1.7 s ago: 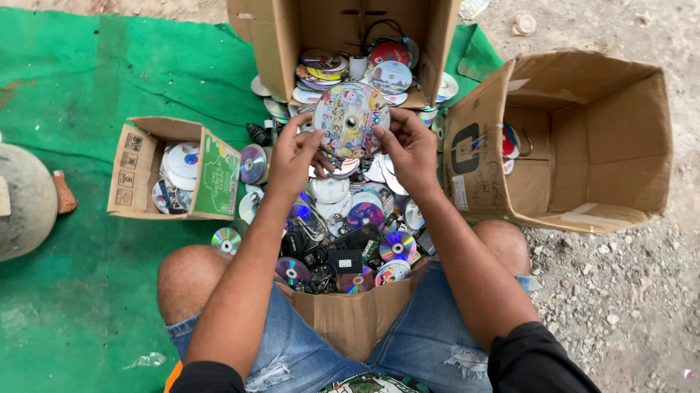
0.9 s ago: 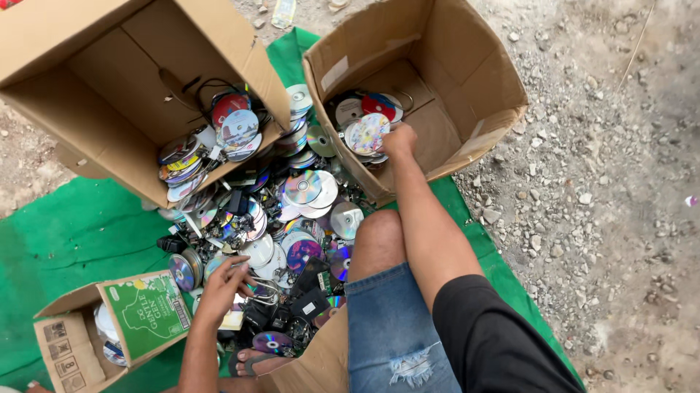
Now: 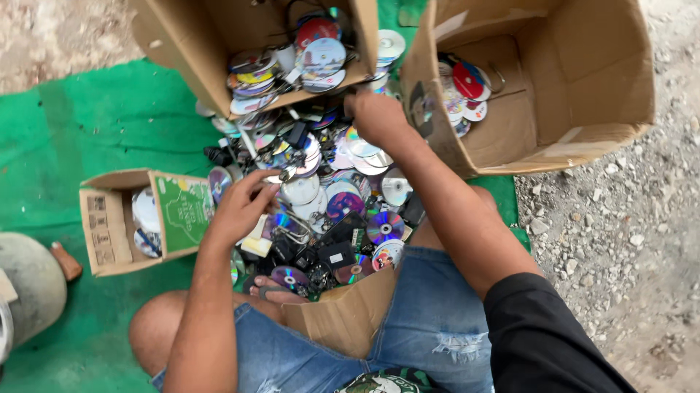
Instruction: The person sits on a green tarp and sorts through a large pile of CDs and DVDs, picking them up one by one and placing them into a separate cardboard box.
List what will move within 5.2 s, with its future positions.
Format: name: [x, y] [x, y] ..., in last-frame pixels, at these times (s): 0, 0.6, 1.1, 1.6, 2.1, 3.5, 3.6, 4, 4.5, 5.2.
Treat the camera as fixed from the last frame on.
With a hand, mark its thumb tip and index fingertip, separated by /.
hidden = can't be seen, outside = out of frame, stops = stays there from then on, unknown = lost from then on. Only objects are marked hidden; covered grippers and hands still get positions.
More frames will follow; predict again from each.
flat black phone-like device: [345, 229] [336, 228] [312, 168] [262, 129] [249, 136] [235, 60] stops
small dark circuit board: hidden hidden hidden hidden hidden hidden [323, 212] [290, 182] [255, 148] [157, 170]
left hand: [275, 184]/[281, 175] [228, 155]/[232, 150] [250, 160]/[242, 152] [230, 144]/[214, 124] [213, 153]/[182, 113] [214, 135]/[211, 133] [217, 139]/[214, 135] [239, 147]/[237, 138] [253, 151]/[249, 132] [170, 165]/[168, 156]
right hand: [357, 122]/[352, 114] [340, 225]/[356, 198] [319, 161]/[313, 143] [284, 143]/[289, 124] [274, 148]/[273, 164] [329, 228]/[319, 216] [336, 216]/[331, 209] [286, 172]/[291, 177] [274, 143]/[264, 149] [266, 148]/[256, 127]

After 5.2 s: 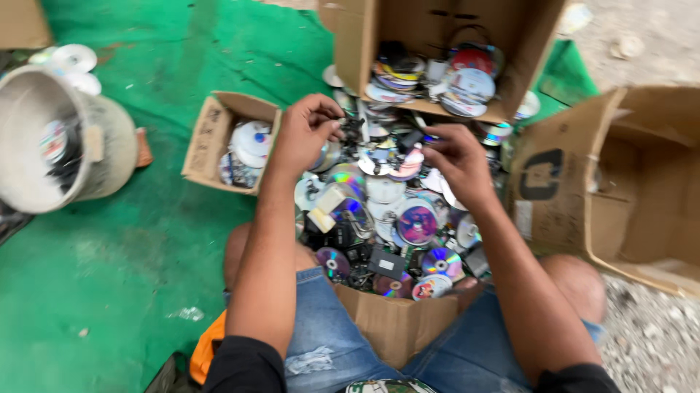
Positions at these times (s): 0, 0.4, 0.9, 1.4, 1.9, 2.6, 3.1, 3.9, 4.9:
small dark circuit board: [335, 123] [248, 138] [255, 138] [262, 139] stops
purple and pink printed disc: [417, 224] [417, 224] [417, 224] [411, 225] [412, 225] [415, 214] [398, 178] [393, 185] [416, 159]
left hand: [337, 122]/[341, 115] [235, 137]/[242, 133] [248, 104]/[244, 100] [379, 161]/[380, 151] [366, 133]/[365, 125] [368, 138]/[364, 130] [383, 180]/[380, 174] [387, 183]/[374, 177] [388, 151]/[391, 136]
right hand: [426, 149]/[428, 128] [408, 174]/[407, 161] [411, 234]/[425, 198] [422, 219]/[430, 210] [409, 217]/[420, 211] [427, 212]/[434, 206] [419, 171]/[421, 163] [403, 183]/[413, 171] [440, 167]/[456, 142]

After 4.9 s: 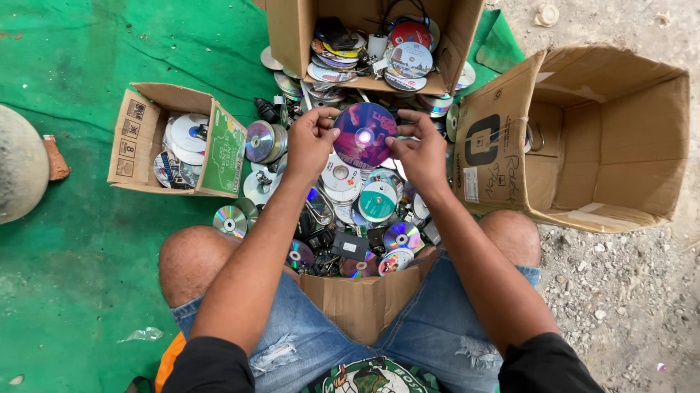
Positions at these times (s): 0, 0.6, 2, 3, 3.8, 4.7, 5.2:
purple and pink printed disc: [364, 135] [366, 120] [527, 127] hidden hidden hidden hidden
white disc with red markings: [340, 172] [340, 172] [340, 172] [334, 163] [370, 120] [150, 112] [174, 132]
left hand: [336, 129]/[337, 114] [333, 113]/[334, 97] [357, 157]/[357, 144] [324, 119]/[319, 107] [339, 112]/[349, 114] [134, 123]/[133, 122] [157, 148]/[154, 145]
right hand: [388, 140]/[401, 113] [386, 118]/[394, 101] [483, 97]/[491, 85] [343, 164]/[341, 159] [392, 122]/[392, 136] [362, 152]/[362, 135] [363, 168]/[365, 152]

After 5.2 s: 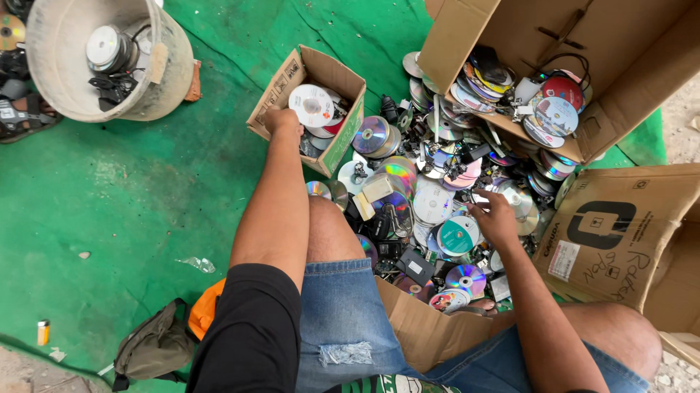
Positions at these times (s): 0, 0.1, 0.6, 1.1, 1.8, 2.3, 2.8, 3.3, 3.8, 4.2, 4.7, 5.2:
white disc with faint lettering: [433, 203] [433, 203] [433, 204] [477, 174] [531, 176] [504, 157] [492, 104] [491, 95] stops
teal and white disc: [458, 235] [458, 235] [458, 235] [458, 235] [458, 235] [458, 235] [458, 235] [453, 234] [487, 189] [510, 175] [537, 174] outside
left hand: [284, 112]/[280, 107] [281, 108]/[272, 106] [452, 141]/[453, 121] [464, 167]/[454, 142] [501, 165]/[508, 174] [459, 144]/[459, 138] [463, 144]/[464, 142] [466, 147]/[467, 147] [469, 156]/[461, 146] [492, 158]/[501, 152] [503, 164]/[518, 171] [473, 172]/[475, 161]
right hand: [468, 205]/[475, 191] [463, 212]/[471, 198] [427, 220]/[456, 200] [490, 186]/[504, 175] [555, 195]/[557, 203] [516, 177]/[524, 172] [495, 126]/[505, 123] [434, 244]/[463, 217] [455, 199]/[512, 173] [510, 201]/[545, 174] [549, 178]/[550, 181] outside

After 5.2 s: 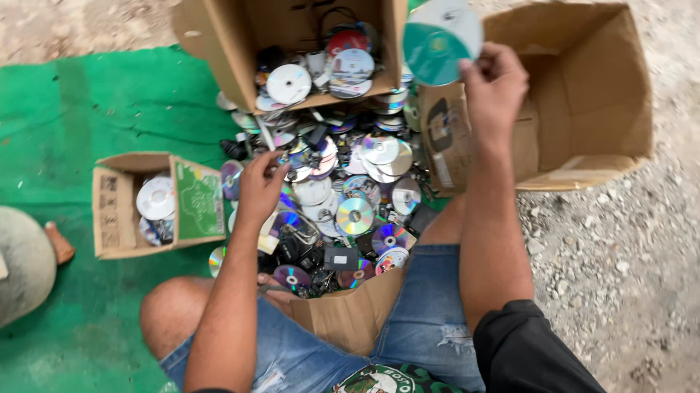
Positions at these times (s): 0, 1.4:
teal and white disc: [442, 42] [461, 125]
left hand: [286, 165]/[284, 154] [299, 181]/[297, 170]
right hand: [462, 62]/[472, 51] [357, 182]/[354, 183]

